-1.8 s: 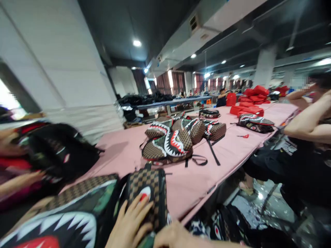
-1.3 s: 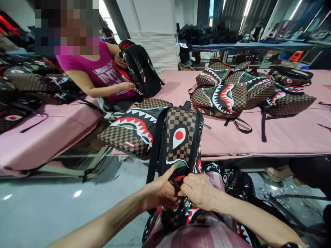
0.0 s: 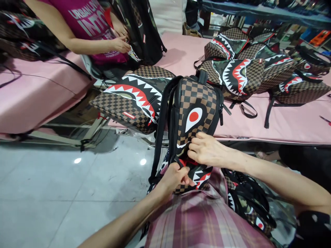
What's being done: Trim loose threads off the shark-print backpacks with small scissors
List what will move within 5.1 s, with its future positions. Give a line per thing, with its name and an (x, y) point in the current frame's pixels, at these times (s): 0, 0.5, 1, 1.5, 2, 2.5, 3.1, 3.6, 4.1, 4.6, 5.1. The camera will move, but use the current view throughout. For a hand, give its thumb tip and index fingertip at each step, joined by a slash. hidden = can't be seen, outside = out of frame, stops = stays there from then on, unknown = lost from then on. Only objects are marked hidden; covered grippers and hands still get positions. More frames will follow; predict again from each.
checkered and camo shark-print backpack: (191, 131) (196, 132) (198, 132) (199, 134) (197, 134) (194, 135) (192, 135) (185, 136) (192, 140) stops
left hand: (190, 169)/(187, 184) (194, 167)/(183, 179) (198, 166)/(186, 178) (199, 166)/(186, 180) (196, 162)/(189, 181) (202, 155)/(195, 160) (189, 153)/(186, 158) (182, 158)/(181, 159) (185, 154)/(180, 160) (175, 161)/(175, 161) (195, 156)/(191, 157)
right hand: (191, 151)/(195, 154) (193, 145)/(196, 147) (195, 147)/(199, 149) (195, 149)/(199, 150) (206, 148)/(207, 147) (210, 160)/(206, 163) (211, 160)/(206, 162) (205, 168)/(199, 170) (209, 169)/(201, 168) (209, 169)/(200, 166) (207, 169)/(204, 168)

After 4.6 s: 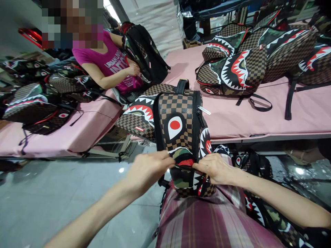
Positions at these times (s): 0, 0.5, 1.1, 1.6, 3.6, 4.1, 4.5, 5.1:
checkered and camo shark-print backpack: (184, 143) (185, 142) (186, 143) (195, 137) (196, 151) (192, 153) (191, 155) (191, 156)
small dark thread scissors: hidden hidden (209, 189) (203, 199) hidden hidden (205, 151) (203, 153)
left hand: (166, 165)/(169, 164) (191, 159)/(187, 160) (186, 172)/(188, 170) (181, 188)/(187, 185) (162, 124)/(162, 121) (194, 131)/(200, 118) (200, 135)/(209, 120) (203, 136)/(213, 121)
right hand: (203, 171)/(193, 169) (198, 171)/(197, 170) (205, 173)/(197, 169) (203, 182)/(198, 181) (166, 173)/(169, 173) (202, 140)/(202, 141) (208, 151)/(205, 151) (204, 155)/(196, 153)

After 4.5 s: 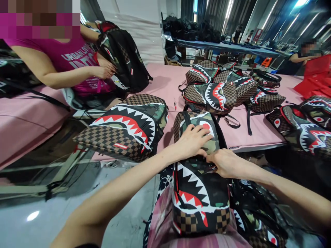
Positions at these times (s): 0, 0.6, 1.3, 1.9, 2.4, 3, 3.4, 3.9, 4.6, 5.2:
checkered and camo shark-print backpack: (200, 172) (201, 173) (199, 164) (198, 161) (199, 162) (197, 160) (196, 160) (197, 161) (199, 164) (200, 164)
small dark thread scissors: (212, 166) (214, 169) (217, 200) (218, 206) (228, 174) (211, 176) (209, 175) hidden hidden hidden
left hand: (207, 152)/(215, 138) (207, 152)/(217, 138) (195, 185)/(200, 187) (197, 188)/(200, 192) (199, 184)/(204, 185) (198, 184)/(203, 185) (198, 184)/(204, 185) (200, 184)/(203, 181) (192, 174)/(197, 179) (196, 167)/(201, 169)
right hand: (215, 166)/(212, 166) (215, 171)/(208, 170) (214, 185)/(211, 187) (218, 187)/(211, 185) (220, 177)/(219, 165) (214, 175)/(218, 178) (211, 174)/(214, 176) (217, 176)/(219, 178) (212, 171)/(218, 173) (217, 165)/(218, 169)

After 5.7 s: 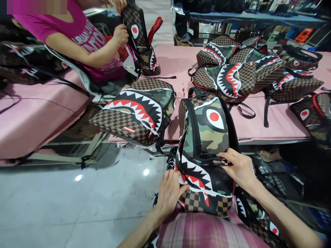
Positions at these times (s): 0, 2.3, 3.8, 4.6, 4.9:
checkered and camo shark-print backpack: (205, 155) (239, 151) (244, 102) (240, 104) (243, 111)
small dark thread scissors: (223, 161) hidden hidden (299, 104) (302, 106)
left hand: (187, 179)/(182, 175) (241, 104)/(231, 102) (219, 101)/(219, 88) (219, 57)/(211, 69) (244, 105)/(235, 107)
right hand: (218, 159)/(217, 156) (277, 149)/(266, 142) (297, 90)/(308, 66) (294, 99)/(301, 77) outside

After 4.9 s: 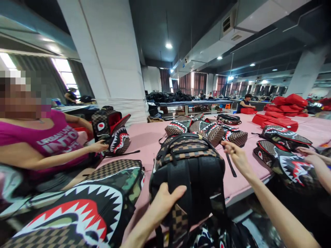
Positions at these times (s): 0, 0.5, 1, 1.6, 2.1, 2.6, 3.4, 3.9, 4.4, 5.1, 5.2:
checkered and camo shark-print backpack: (187, 186) (195, 193) (198, 198) (199, 205) (207, 203) (190, 207) (191, 194) (196, 193) (197, 193) (201, 202) (201, 203)
small dark thread scissors: (214, 175) (208, 185) (220, 205) (234, 218) (275, 200) (233, 174) (212, 150) (212, 142) hidden hidden hidden
left hand: (184, 184)/(183, 183) (213, 209)/(216, 214) (222, 230)/(228, 226) unknown
right hand: (225, 146)/(220, 142) (199, 177)/(207, 177) (215, 194)/(213, 192) (224, 208)/(222, 209) (260, 192)/(262, 194) (226, 170)/(226, 171) (210, 151)/(206, 138) (203, 146)/(199, 144) (183, 153)/(185, 157) (199, 159)/(202, 162) (199, 159)/(201, 161)

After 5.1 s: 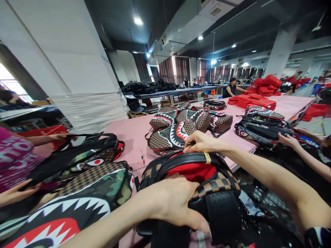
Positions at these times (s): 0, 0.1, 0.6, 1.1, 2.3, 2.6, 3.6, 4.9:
checkered and camo shark-print backpack: (189, 198) (189, 199) (194, 194) (189, 193) (172, 180) (180, 185) (176, 178) (180, 181)
small dark thread scissors: hidden hidden hidden hidden (204, 157) (213, 161) (196, 163) hidden
left hand: (206, 231)/(196, 203) (208, 229)/(203, 200) (182, 162)/(178, 160) (175, 150)/(166, 159) unknown
right hand: (183, 153)/(187, 155) (183, 152)/(187, 154) (187, 151)/(189, 154) (182, 142)/(186, 146) (191, 165)/(191, 158) (197, 166)/(199, 164) (196, 161)/(190, 160) (186, 158)/(182, 157)

